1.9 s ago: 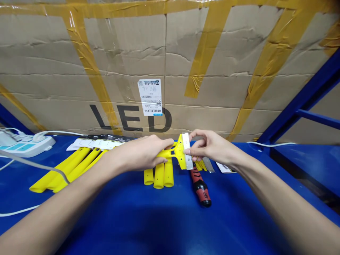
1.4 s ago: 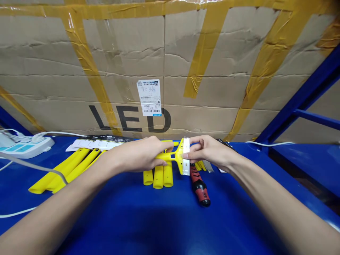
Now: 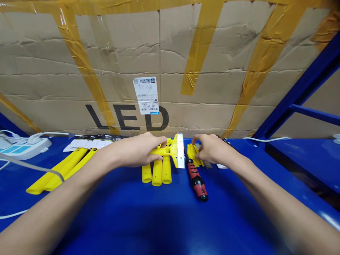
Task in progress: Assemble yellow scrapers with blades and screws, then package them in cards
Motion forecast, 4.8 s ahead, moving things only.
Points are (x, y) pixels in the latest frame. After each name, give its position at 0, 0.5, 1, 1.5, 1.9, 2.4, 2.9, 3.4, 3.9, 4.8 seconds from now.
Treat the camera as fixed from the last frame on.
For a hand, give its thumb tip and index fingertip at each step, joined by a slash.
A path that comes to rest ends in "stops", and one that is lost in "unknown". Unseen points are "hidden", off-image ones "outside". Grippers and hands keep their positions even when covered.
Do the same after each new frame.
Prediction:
yellow scraper handle body: (158, 152) (158, 152) (156, 151) (157, 149) (157, 150) (158, 148) (155, 147) (154, 146) (146, 145) (139, 150)
metal scraper blade: (181, 151) (181, 152) (179, 150) (183, 147) (184, 148) (184, 148) (182, 147) (179, 148) (166, 148) (167, 158)
yellow blade clamp plate: (195, 151) (196, 144) (188, 140) (178, 147) (179, 148) (178, 149) (175, 148) (173, 148) (161, 147) (161, 155)
left hand: (162, 158)/(162, 152) (162, 158)/(161, 155) (161, 156)/(160, 152) (162, 155)/(161, 150) (168, 155)/(164, 153) (176, 152)/(166, 157) (172, 150)/(164, 155) (169, 150)/(161, 155) (158, 148)/(147, 153) (160, 155)/(149, 162)
right hand: (199, 157)/(192, 146) (196, 147)/(194, 135) (186, 141)/(193, 136) (174, 151)/(183, 143) (174, 154)/(176, 148) (176, 154)/(182, 150) (180, 146)/(180, 148) (177, 148)/(177, 148) (179, 154)/(176, 154) (171, 146)/(172, 156)

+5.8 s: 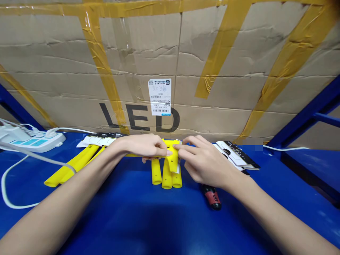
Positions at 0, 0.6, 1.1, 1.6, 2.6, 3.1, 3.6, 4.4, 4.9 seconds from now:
yellow scraper handle body: (149, 152) (151, 152) (151, 153) (147, 155) (154, 155) (169, 148) (174, 149) (163, 163) (156, 157)
metal scraper blade: (179, 159) (177, 157) (178, 156) (179, 148) (187, 150) (195, 153) (200, 154) (196, 139) (185, 135)
yellow blade clamp plate: (173, 156) (171, 157) (172, 156) (173, 151) (181, 149) (189, 152) (195, 152) hidden hidden
small metal nut: (176, 147) (172, 147) (173, 146) (174, 142) (182, 139) (191, 142) hidden hidden hidden
small metal nut: hidden hidden hidden (174, 157) (180, 157) (188, 157) hidden hidden hidden
left hand: (170, 156)/(156, 159) (169, 157)/(155, 159) (170, 157)/(157, 159) (170, 152)/(158, 157) (180, 153)/(167, 158) (181, 155)/(179, 148) (172, 156)/(194, 159) (184, 152)/(184, 144) (171, 147)/(173, 138)
right hand: (188, 157)/(182, 162) (191, 164)/(191, 165) (190, 157)/(193, 159) (183, 159)/(184, 168) (184, 147)/(187, 146) (186, 151)/(189, 150) (191, 151)/(196, 151) (207, 154)/(205, 154) (199, 153)/(198, 153)

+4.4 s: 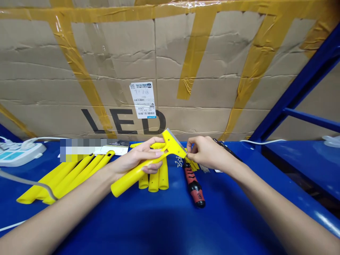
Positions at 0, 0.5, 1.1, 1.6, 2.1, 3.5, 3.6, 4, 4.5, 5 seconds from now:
yellow scraper handle body: (145, 167) (138, 162) (137, 162) (136, 163) (136, 163) (137, 165) (137, 166) (137, 165) (137, 165) (137, 162)
metal scraper blade: (177, 140) (167, 137) (164, 138) (164, 138) (163, 137) (165, 139) (165, 139) (164, 139) (166, 140) (162, 139)
left hand: (165, 154)/(166, 146) (153, 150)/(156, 141) (152, 149)/(154, 141) (152, 150)/(153, 141) (152, 149)/(153, 140) (155, 153)/(158, 144) (154, 153)/(157, 144) (155, 154)/(156, 145) (154, 153)/(156, 143) (152, 150)/(152, 141)
right hand: (191, 154)/(189, 154) (185, 153)/(183, 154) (181, 158)/(178, 158) (181, 158)/(178, 159) (181, 163)/(177, 161) (174, 150)/(170, 150) (174, 150)/(171, 149) (172, 151)/(167, 147) (170, 149)/(170, 141) (182, 155)/(177, 154)

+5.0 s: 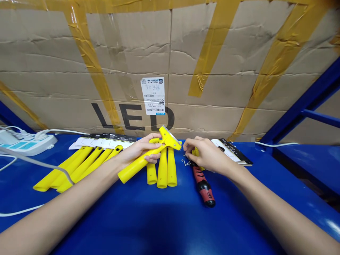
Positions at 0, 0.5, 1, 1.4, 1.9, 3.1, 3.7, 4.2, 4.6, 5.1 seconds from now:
yellow scraper handle body: (147, 157) (147, 156) (147, 158) (148, 159) (151, 164) (153, 169) (148, 159) (138, 174) (135, 180) (138, 182)
metal scraper blade: (173, 136) (172, 135) (173, 136) (174, 138) (180, 143) (187, 149) (176, 135) (161, 138) (159, 140) (161, 141)
red and black screwdriver: (201, 183) (201, 183) (201, 183) (201, 183) (201, 183) (201, 183) (202, 183) (216, 155) (210, 167) (209, 167)
small silver screw: (175, 145) (174, 143) (175, 145) (176, 148) (182, 154) (186, 162) (178, 144) (167, 148) (164, 152) (163, 152)
small silver screw: hidden hidden hidden hidden (182, 143) (178, 149) (168, 134) (154, 140) (152, 144) (156, 145)
left hand: (162, 146)/(163, 137) (160, 146)/(162, 136) (162, 146)/(163, 137) (163, 148)/(165, 139) (169, 153)/(171, 145) (173, 162)/(173, 152) (166, 146)/(165, 136) (155, 155)/(151, 145) (153, 159)/(147, 150) (160, 161)/(150, 151)
right hand: (191, 153)/(186, 152) (187, 161)/(188, 161) (192, 159)/(186, 157) (187, 147)/(189, 145) (181, 146)/(187, 140) (177, 151)/(179, 137) (195, 176)/(203, 170) (219, 155)/(212, 147) (208, 173)/(207, 161) (212, 171)/(209, 159)

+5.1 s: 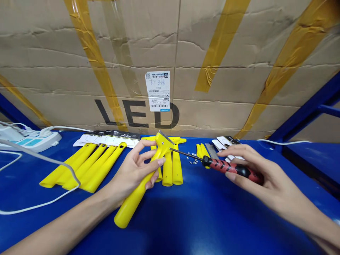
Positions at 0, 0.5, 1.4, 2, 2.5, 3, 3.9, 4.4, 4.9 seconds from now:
yellow scraper handle body: (144, 181) (155, 189) (161, 187) (161, 188) (159, 186) (160, 190) (156, 187) (156, 187) (156, 191)
metal scraper blade: (167, 138) (173, 139) (176, 139) (176, 141) (174, 139) (177, 144) (174, 140) (179, 144) (180, 146)
red and black screwdriver: (219, 165) (236, 156) (235, 156) (234, 156) (230, 157) (234, 158) (228, 160) (234, 154) (231, 155)
small silver screw: (170, 149) (178, 151) (180, 150) (180, 150) (177, 149) (181, 153) (178, 152) (184, 156) (185, 158)
small silver screw: (162, 142) (168, 145) (172, 144) (173, 145) (170, 143) (173, 146) (171, 146) (173, 146) (175, 149)
left hand: (167, 159)/(155, 148) (181, 161)/(161, 150) (185, 160)/(165, 149) (185, 160)/(166, 149) (183, 159)/(164, 149) (185, 160)/(166, 151) (180, 158)/(164, 149) (180, 158)/(167, 151) (183, 161)/(169, 154)
right hand: (223, 169)/(218, 157) (250, 148)/(243, 151) (249, 149)/(244, 151) (249, 151)/(243, 151) (243, 156)/(237, 150) (249, 148)/(242, 151) (234, 149)/(232, 158) (243, 156)/(246, 151) (238, 158)/(243, 153)

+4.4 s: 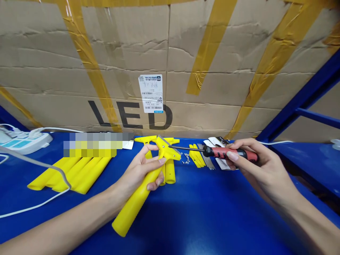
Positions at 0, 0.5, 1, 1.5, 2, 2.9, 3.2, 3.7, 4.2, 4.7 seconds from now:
yellow scraper handle body: (147, 186) (147, 189) (149, 188) (150, 189) (150, 187) (148, 186) (151, 190) (150, 189) (150, 189) (152, 191)
metal scraper blade: (169, 145) (171, 146) (164, 143) (166, 141) (166, 141) (162, 140) (165, 144) (165, 142) (165, 142) (167, 143)
right hand: (227, 155)/(231, 150) (223, 157)/(228, 152) (229, 156)/(225, 151) (236, 147)/(228, 149) (233, 150)/(226, 147) (234, 152)/(228, 149) (235, 150)/(232, 150) (234, 147)/(231, 151) (234, 151)/(233, 150) (235, 146)/(233, 156)

